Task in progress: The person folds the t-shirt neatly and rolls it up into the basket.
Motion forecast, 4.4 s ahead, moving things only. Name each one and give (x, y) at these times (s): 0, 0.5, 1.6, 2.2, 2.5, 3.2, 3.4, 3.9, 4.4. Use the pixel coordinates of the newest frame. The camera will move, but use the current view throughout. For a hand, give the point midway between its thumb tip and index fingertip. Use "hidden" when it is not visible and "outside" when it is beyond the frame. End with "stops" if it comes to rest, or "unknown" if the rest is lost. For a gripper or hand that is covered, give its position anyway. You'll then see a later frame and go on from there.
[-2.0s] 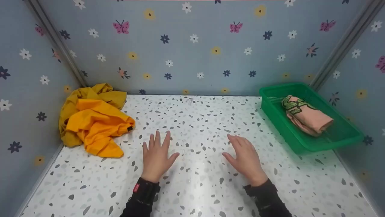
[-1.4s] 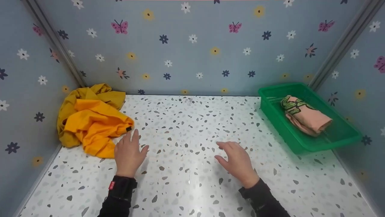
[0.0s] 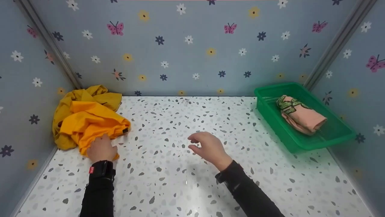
bright orange-yellow t-shirt: (94, 124) (94, 124) (101, 133) (114, 139) (123, 139) (131, 148) (135, 147) (147, 150) (157, 150)
left hand: (108, 139) (107, 141) (131, 133) (148, 141) (153, 140) (163, 148) (165, 150) (153, 144) (144, 130)
right hand: (185, 140) (178, 137) (181, 128) (180, 126) (180, 127) (170, 132) (170, 136) (186, 132) (202, 119)

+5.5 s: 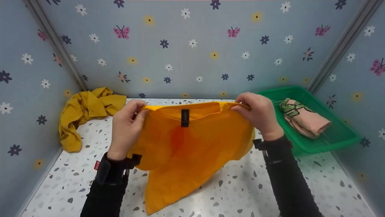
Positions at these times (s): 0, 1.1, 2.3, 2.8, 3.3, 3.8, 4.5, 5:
bright orange-yellow t-shirt: (186, 148) (198, 135) (190, 141) (187, 145) stops
left hand: (143, 106) (151, 101) (146, 95) (146, 111) (154, 124) (155, 134) (153, 142) (153, 142)

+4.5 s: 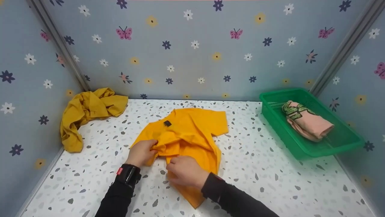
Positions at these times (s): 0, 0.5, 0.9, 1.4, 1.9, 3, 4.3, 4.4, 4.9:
bright orange-yellow t-shirt: (188, 146) (188, 146) (188, 145) (188, 140) (192, 142) (202, 144) (193, 153) (193, 154) (193, 157)
left hand: (154, 143) (154, 143) (151, 143) (147, 138) (138, 131) (125, 115) (134, 121) (138, 124) (146, 134)
right hand: (165, 171) (164, 167) (167, 167) (183, 162) (223, 139) (259, 123) (251, 132) (248, 133) (240, 139)

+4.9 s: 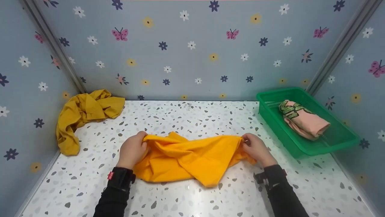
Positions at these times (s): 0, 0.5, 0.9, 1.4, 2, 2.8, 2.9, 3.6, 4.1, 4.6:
bright orange-yellow t-shirt: (191, 158) (188, 158) (188, 158) (189, 158) (189, 158) (186, 159) (187, 159) (191, 162) (193, 141) (192, 73)
left hand: (144, 136) (142, 134) (135, 139) (146, 146) (151, 147) (140, 143) (141, 144) (139, 154) (139, 117) (133, 70)
right hand: (237, 139) (229, 137) (210, 163) (211, 168) (213, 167) (235, 147) (239, 147) (248, 151) (235, 116) (248, 70)

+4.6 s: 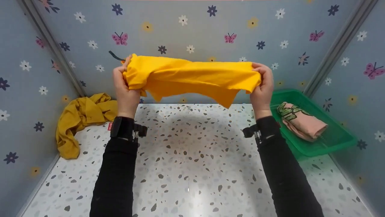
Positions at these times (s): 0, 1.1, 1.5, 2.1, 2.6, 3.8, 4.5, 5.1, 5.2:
bright orange-yellow t-shirt: (191, 76) (189, 123) (190, 127) (192, 133) (192, 135) (191, 140) stops
left hand: (133, 73) (151, 138) (150, 142) (151, 149) (150, 153) (137, 164) (133, 168) (130, 157) (130, 155)
right hand: (246, 73) (231, 135) (234, 140) (238, 149) (237, 153) (245, 165) (243, 173) (247, 171) (249, 168)

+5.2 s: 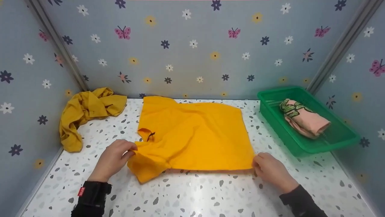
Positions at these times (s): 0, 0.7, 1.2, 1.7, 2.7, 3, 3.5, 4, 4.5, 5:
left hand: (132, 149) (128, 142) (134, 147) (142, 137) (132, 166) (134, 164) (132, 164) (126, 148) (125, 140) (122, 137)
right hand: (250, 164) (261, 152) (257, 156) (253, 150) (253, 153) (253, 154) (254, 154) (254, 151) (256, 150) (260, 154)

